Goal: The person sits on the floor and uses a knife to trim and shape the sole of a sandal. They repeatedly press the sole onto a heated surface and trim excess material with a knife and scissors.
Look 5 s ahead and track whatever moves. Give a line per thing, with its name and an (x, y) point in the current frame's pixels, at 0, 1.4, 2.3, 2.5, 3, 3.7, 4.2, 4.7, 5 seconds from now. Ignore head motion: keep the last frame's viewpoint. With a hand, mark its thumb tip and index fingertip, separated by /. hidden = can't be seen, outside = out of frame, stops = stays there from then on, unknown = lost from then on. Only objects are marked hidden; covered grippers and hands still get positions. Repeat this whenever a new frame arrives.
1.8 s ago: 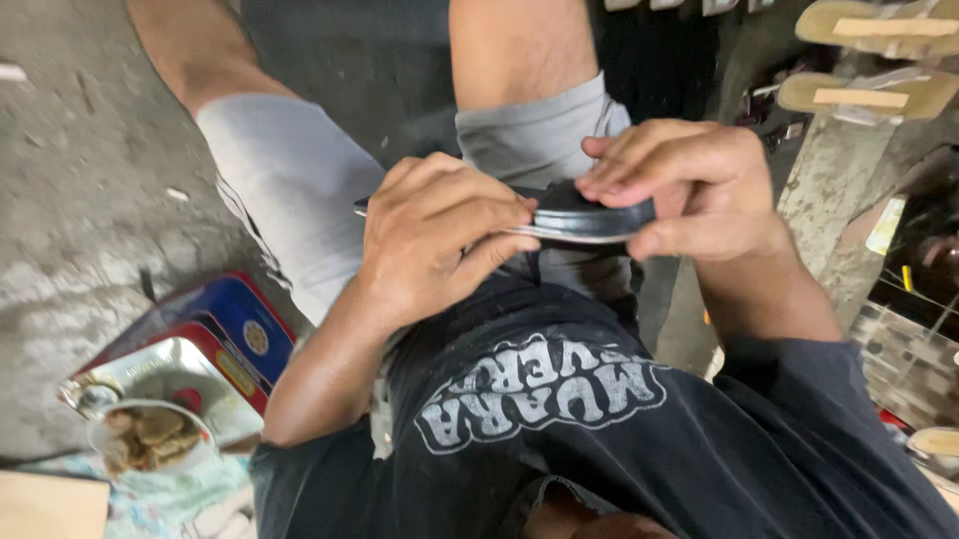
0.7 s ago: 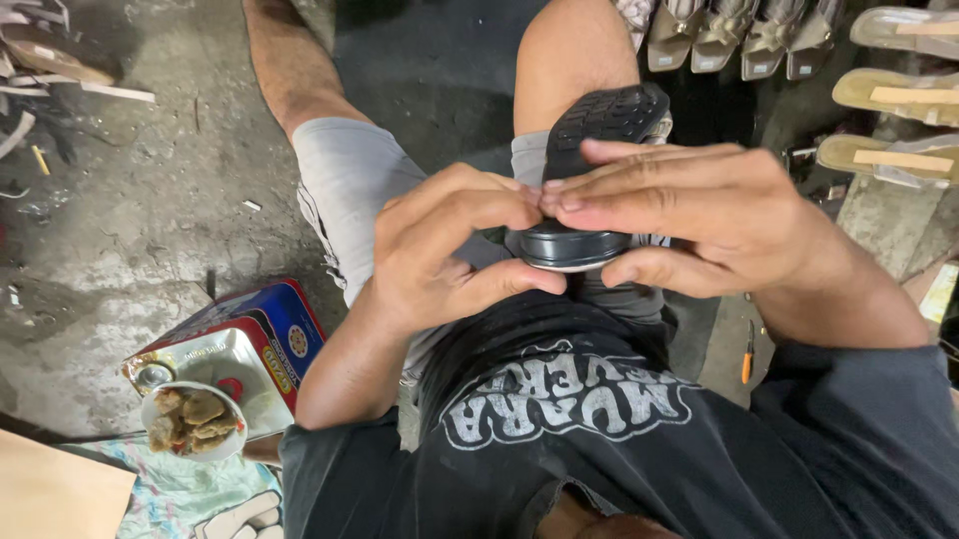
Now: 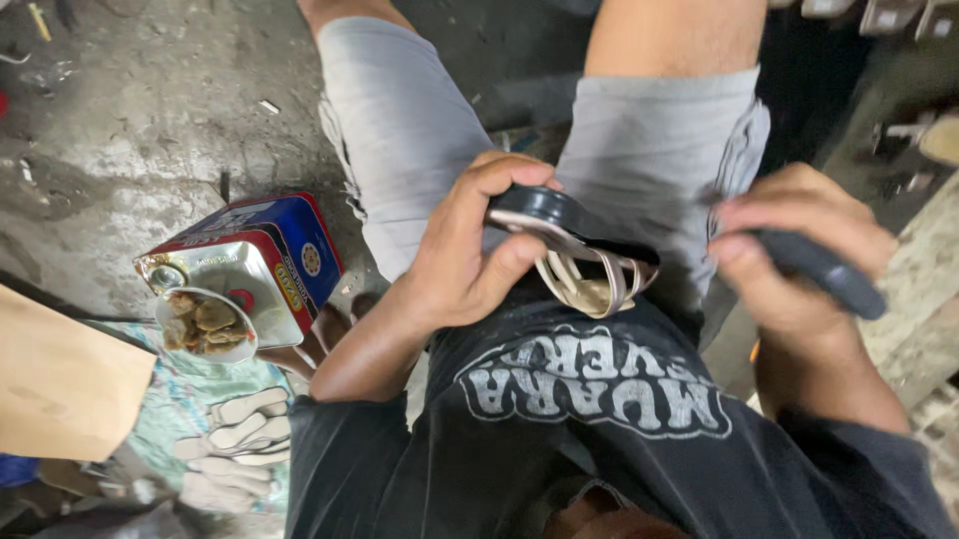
pale pink woven-strap sandal with black sole: (572, 252) (590, 279) (651, 290) (679, 294) (687, 291) (729, 99) stops
black-handled cobbler's pincers: (809, 266) (749, 306) (893, 323) (944, 344) (879, 437) outside (931, 92) (929, 94) (935, 100)
left hand: (541, 241)/(535, 170) (625, 308)/(612, 227) (706, 347)/(717, 242) (732, 344)/(744, 244) (720, 326)/(751, 232) (553, 167)/(568, 108) (575, 147)/(572, 97) (583, 133)/(595, 96) (609, 131)/(611, 97)
right hand: (710, 239)/(725, 209) (662, 297)/(679, 280) (786, 345)/(770, 293) (794, 353)/(770, 290) (798, 393)/(746, 335) (914, 45)/outside (872, 40)/(878, 14) (857, 57)/(869, 26) (852, 63)/(869, 34)

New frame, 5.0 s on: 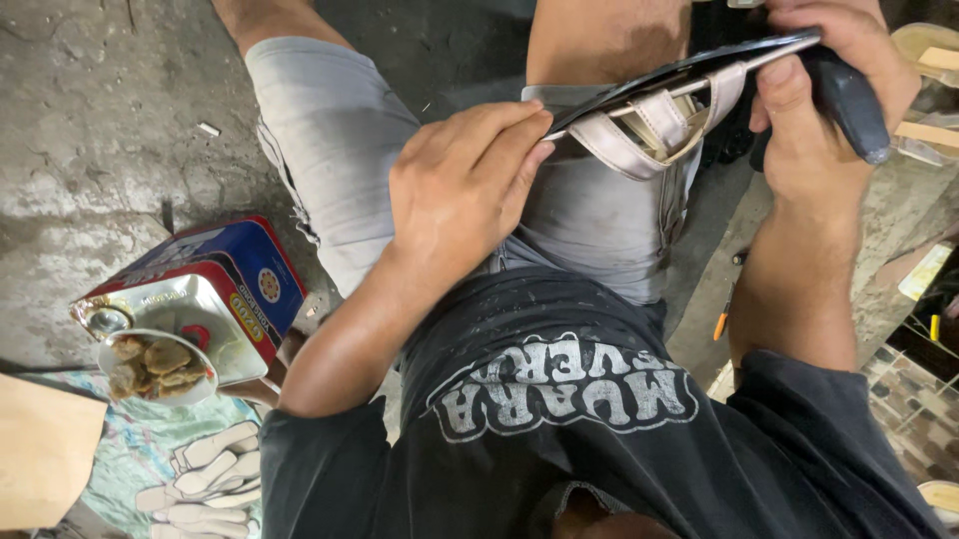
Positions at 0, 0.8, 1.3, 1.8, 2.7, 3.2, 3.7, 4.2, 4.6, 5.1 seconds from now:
pale pink woven-strap sandal with black sole: (659, 108) (507, 179) (496, 205) (509, 207) (517, 210) (516, 213) (529, 207) (532, 191) (542, 209) (542, 222)
black-handled cobbler's pincers: (845, 102) (603, 270) (624, 263) (633, 263) (652, 257) (685, 241) (705, 245) (687, 251) (696, 261) (714, 250)
left hand: (548, 148)/(547, 116) (536, 226)/(430, 78) (518, 271)/(471, 116) (518, 269)/(499, 135) (534, 264)/(497, 110) (550, 281)/(525, 143) (560, 249)/(537, 120) (569, 253)/(554, 134) (572, 255)/(570, 165) (576, 250)/(567, 188)
right hand: (769, 70)/(783, 39) (541, 288)/(548, 225) (568, 279)/(571, 257) (571, 274)/(571, 250) (588, 269)/(588, 240) (601, 283)/(599, 261) (609, 264)/(613, 237) (600, 257)/(608, 231) (611, 263)/(619, 237) (621, 270)/(627, 245)

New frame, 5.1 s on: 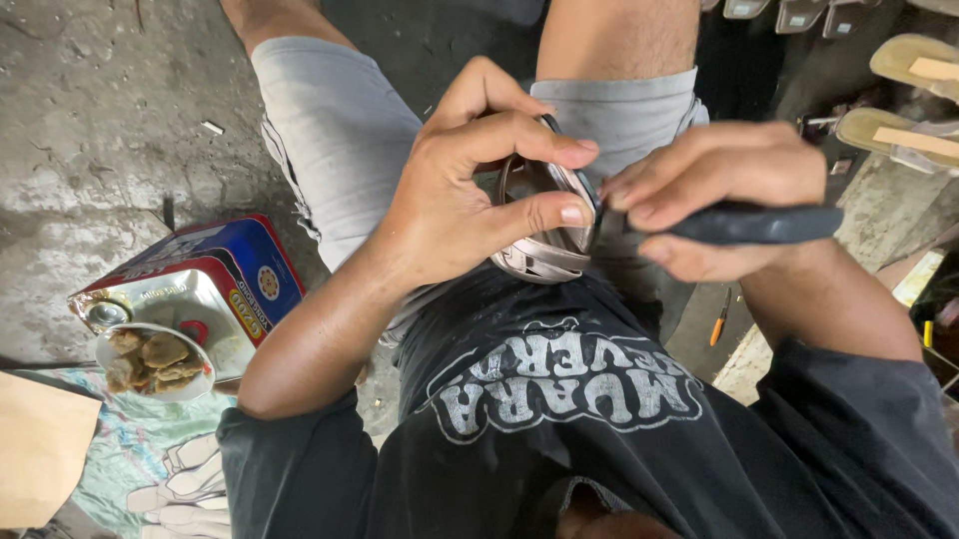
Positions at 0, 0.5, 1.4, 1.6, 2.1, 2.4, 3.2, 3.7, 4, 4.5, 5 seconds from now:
pale pink woven-strap sandal with black sole: (545, 202) (550, 233) (510, 228) (512, 231) (517, 229) (521, 224) (494, 205) (501, 224) (511, 228) (520, 220) (524, 232)
black-handled cobbler's pincers: (722, 225) (765, 214) (659, 277) (663, 286) (658, 267) (652, 287) (623, 311) (638, 291) (650, 293) (659, 279) (652, 291)
left hand: (580, 231)/(570, 167) (593, 253)/(592, 167) (544, 284)/(563, 241) (551, 289)/(567, 251) (558, 320)/(562, 213) (540, 299)/(552, 217) (506, 250)/(430, 113) (531, 299)/(519, 175) (536, 305)/(535, 190) (513, 280)/(500, 166) (529, 271)/(531, 212)
right hand: (626, 250)/(633, 223) (660, 268)/(653, 238) (588, 285)/(590, 267) (587, 296)/(589, 276) (587, 293)/(584, 276) (592, 302)/(586, 284) (553, 307)/(567, 253) (567, 300)/(567, 287) (578, 300)/(579, 289) (601, 298)/(600, 286) (593, 315)/(591, 298)

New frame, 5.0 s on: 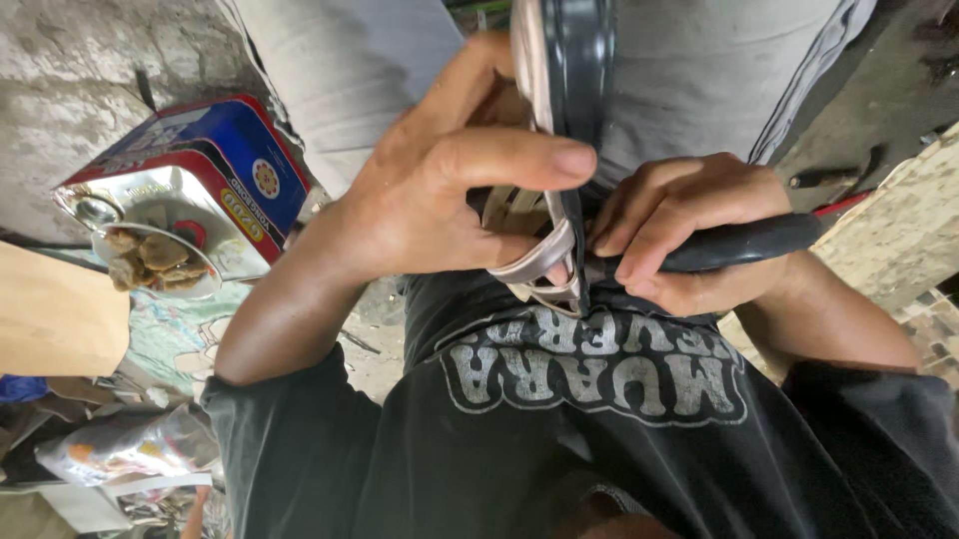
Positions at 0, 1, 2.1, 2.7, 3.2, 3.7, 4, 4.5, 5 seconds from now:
pale pink woven-strap sandal with black sole: (557, 187) (558, 167) (811, 124) (541, 19) (499, 149) (472, 57) outside outside outside
black-handled cobbler's pincers: (712, 247) (708, 210) hidden (712, 187) stops
left hand: (557, 232)/(574, 173) (562, 220)/(577, 57) (532, 140)/(500, 4) (526, 55)/outside (468, 107)/(481, 27) outside outside outside outside
right hand: (634, 291)/(636, 269) (620, 229)/(626, 215) (716, 147)/(730, 0) (587, 62)/(566, 28) (553, 187)/(557, 163) (558, 183)/(530, 137) (538, 139)/(533, 57) (895, 78)/outside outside

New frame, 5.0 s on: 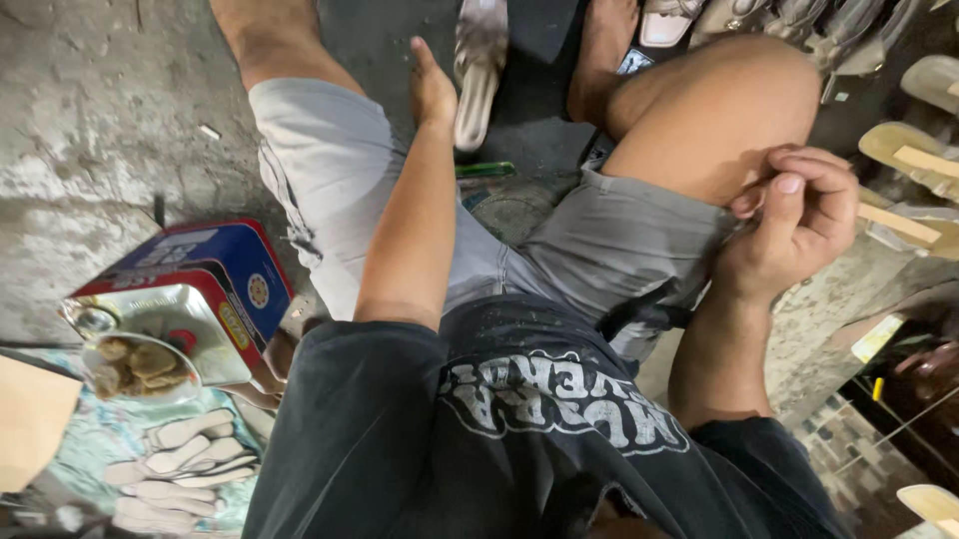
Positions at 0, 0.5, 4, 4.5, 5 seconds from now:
black rubber sole: hidden hidden hidden (615, 284) (615, 262)
left hand: (413, 33)/(424, 54) (490, 72)/(487, 65) (865, 58)/(864, 59) (779, 15)/(758, 12) (718, 106)/(703, 73)
right hand: (793, 170)/(781, 172) (840, 187)/(826, 181) (654, 19)/(668, 1) (616, 268)/(616, 277) (606, 242)/(582, 245)

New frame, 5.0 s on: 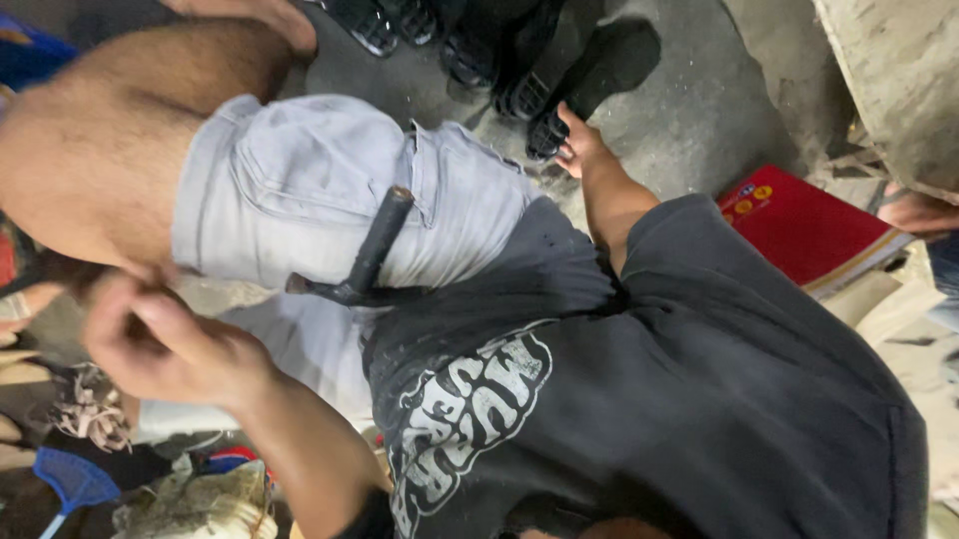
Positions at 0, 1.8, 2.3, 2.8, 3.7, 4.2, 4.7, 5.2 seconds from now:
black rubber sole: (593, 85) outside outside outside outside outside outside outside
left hand: (151, 301)/(129, 289) outside outside outside outside outside outside outside
right hand: (554, 92)/(552, 110) outside outside outside outside outside outside outside

